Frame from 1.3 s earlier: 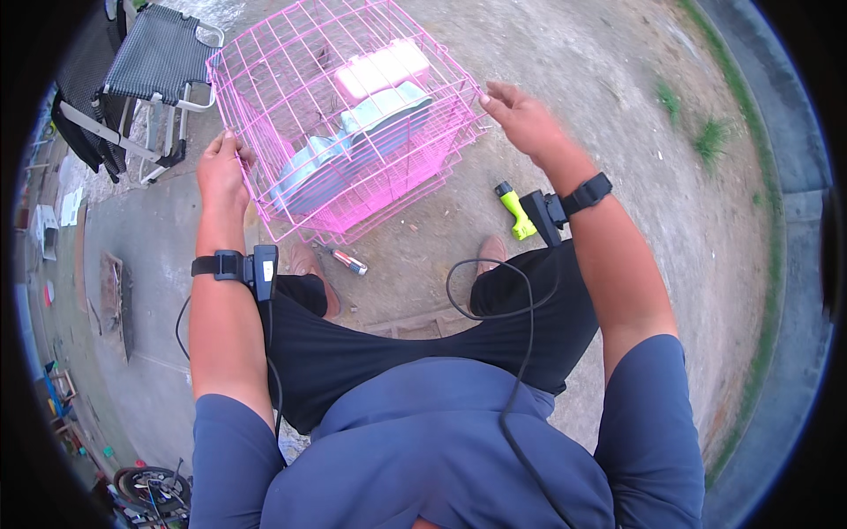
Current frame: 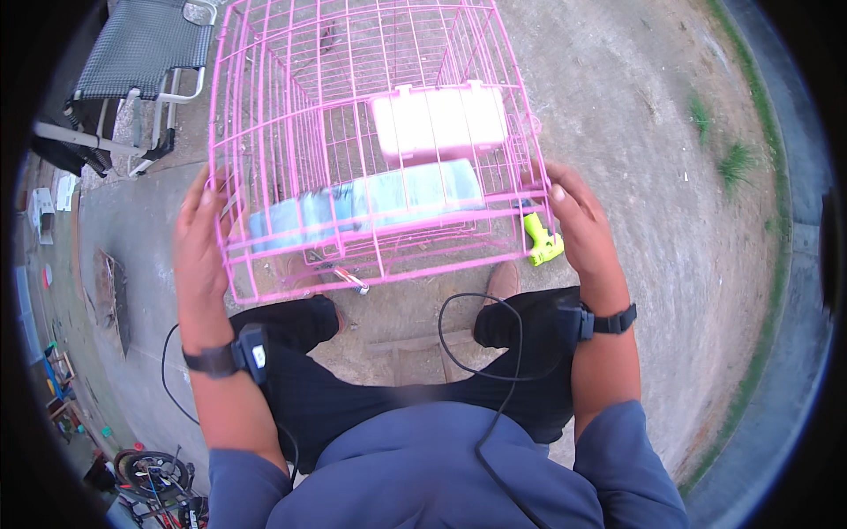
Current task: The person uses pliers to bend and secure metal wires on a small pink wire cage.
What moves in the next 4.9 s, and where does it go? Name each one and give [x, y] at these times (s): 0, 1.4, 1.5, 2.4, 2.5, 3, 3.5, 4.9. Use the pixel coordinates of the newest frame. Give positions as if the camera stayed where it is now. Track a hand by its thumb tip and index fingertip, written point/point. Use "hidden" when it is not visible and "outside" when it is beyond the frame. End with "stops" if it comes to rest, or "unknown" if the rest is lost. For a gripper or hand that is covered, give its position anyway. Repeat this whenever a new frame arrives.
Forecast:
pink wire cage: [377, 143] [401, 156] [393, 150] [385, 123] [385, 123] [373, 103] [385, 151] [363, 138]
rusty metal pliers: [328, 37] [328, 37] [328, 37] [328, 37] [328, 37] [320, 48] [219, 3] [269, 276]
left hand: [211, 188]/[215, 164] [145, 285]/[155, 293] [137, 267]/[146, 274] [296, 62]/[304, 57] [310, 65]/[318, 59] [310, 66]/[311, 70] [198, 23]/[206, 25] [293, 372]/[293, 362]
right hand: [549, 187]/[530, 169] [420, 221]/[439, 199] [407, 202]/[429, 181] [400, 250]/[409, 247] [401, 259]/[405, 258] [366, 220]/[394, 219] [359, 303]/[393, 288] [287, 309]/[307, 263]

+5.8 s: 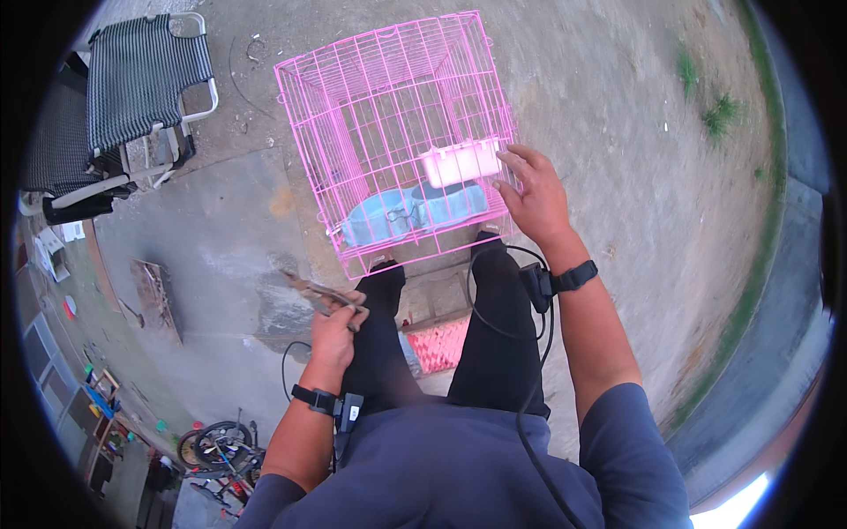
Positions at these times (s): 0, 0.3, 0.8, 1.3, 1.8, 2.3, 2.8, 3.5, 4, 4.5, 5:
pink wire cage: [397, 143] [399, 144] [401, 126] [393, 128] [377, 144] [375, 144] [374, 148] [387, 162] [402, 167] stops
rusty metal pliers: [324, 295] [291, 265] [282, 251] [346, 289] [465, 253] [468, 250] [463, 247] [429, 242] [435, 243] [439, 233] [441, 232]
left hand: [350, 306]/[342, 290] [311, 266]/[302, 258] [300, 244]/[291, 231] [362, 291]/[346, 264] [470, 282]/[469, 250] [472, 276]/[468, 245] [462, 272]/[458, 246] [380, 276]/[391, 237] [377, 256]/[392, 221] [378, 246]/[400, 210] [379, 248]/[400, 208]
right hand: [499, 182]/[502, 155] [490, 164]/[488, 136] [490, 142]/[487, 125] [486, 168]/[487, 154] [475, 190]/[475, 180] [478, 196]/[478, 186] [478, 198]/[478, 188] [488, 207]/[491, 198] [495, 219]/[497, 209] stops

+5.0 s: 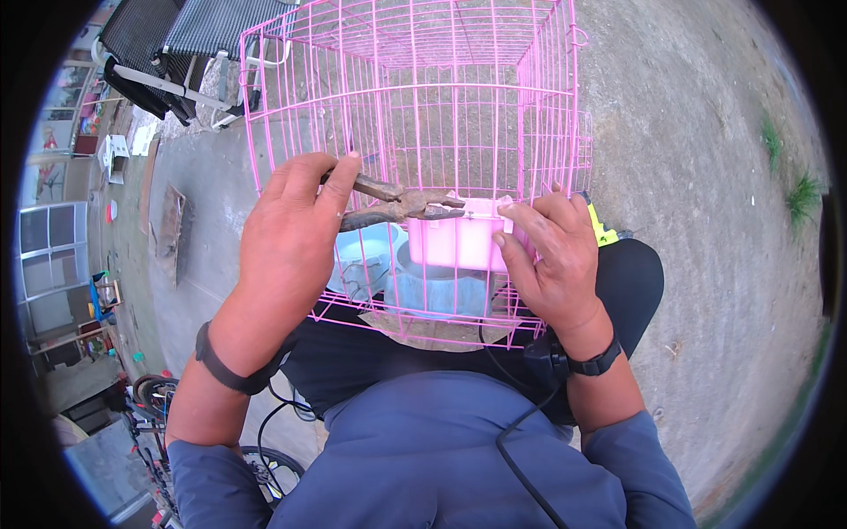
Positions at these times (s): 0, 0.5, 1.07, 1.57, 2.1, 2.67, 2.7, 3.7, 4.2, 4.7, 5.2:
rusty metal pliers: [394, 205] [405, 213] [406, 212] [394, 214] [378, 212] [389, 203] [389, 203] [411, 215] [411, 217] [403, 216] [418, 224]
left hand: [315, 210]/[351, 155] [325, 230]/[361, 179] [316, 229]/[333, 208] [343, 247]/[328, 232] [324, 233]/[320, 219] [338, 218]/[325, 210] [339, 219]/[325, 211] [364, 244]/[347, 223] [374, 250]/[354, 225] [351, 245]/[338, 231] [337, 271]/[355, 238]

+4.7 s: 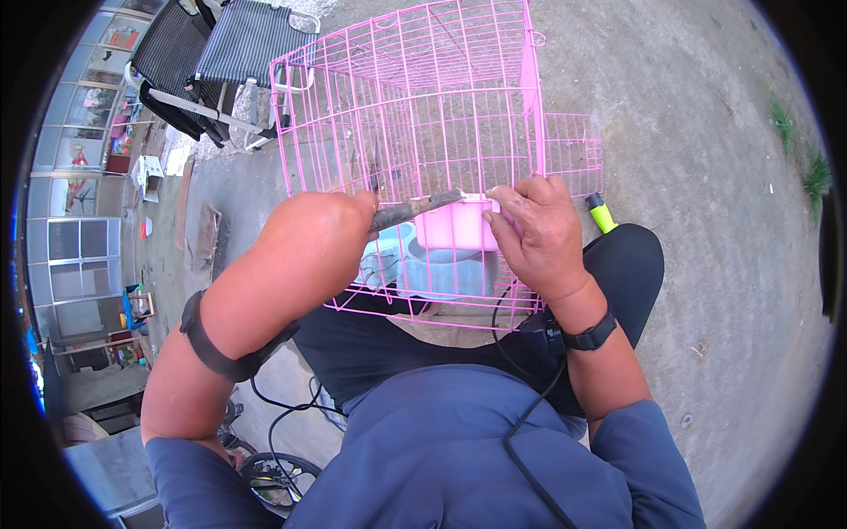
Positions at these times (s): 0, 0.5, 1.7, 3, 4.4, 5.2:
rusty metal pliers: [408, 209] [420, 215] [404, 230] [403, 223] [402, 219] [390, 200]
left hand: [364, 234]/[353, 223] [351, 256]/[366, 228] [364, 272]/[388, 217] [353, 265]/[372, 213] [360, 260]/[378, 230] [355, 249]/[376, 208]

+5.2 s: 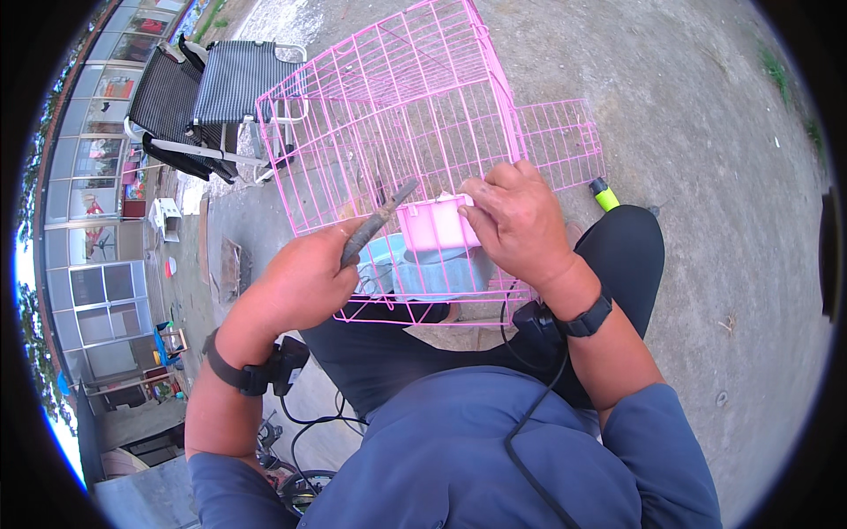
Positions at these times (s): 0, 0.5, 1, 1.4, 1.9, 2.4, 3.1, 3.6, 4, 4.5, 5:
pink wire cage: [397, 161] [394, 162] [393, 162] [391, 161] [387, 165] [389, 176] [396, 174] [389, 175] stops
rusty metal pliers: [377, 220] [382, 218] [379, 210] [383, 213] [386, 220] [268, 209] [295, 225] stops
left hand: [349, 270]/[366, 229] [330, 251]/[355, 207] [322, 231]/[353, 199] [326, 244]/[354, 208] [335, 256]/[356, 209] [284, 236]/[277, 217] [313, 250]/[300, 231] stops

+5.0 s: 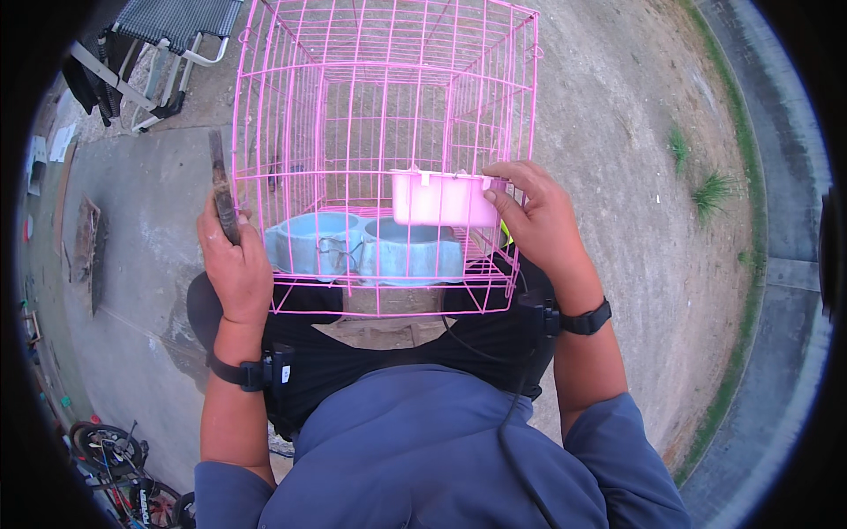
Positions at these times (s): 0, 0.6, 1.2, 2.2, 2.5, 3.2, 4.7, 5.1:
right hand: [490, 193]/[488, 174] [490, 187]/[495, 173] [488, 184]/[496, 171] [487, 175]/[493, 170] [486, 175]/[492, 170] [486, 173]/[490, 170] [493, 176]/[487, 167] [502, 179]/[486, 164]

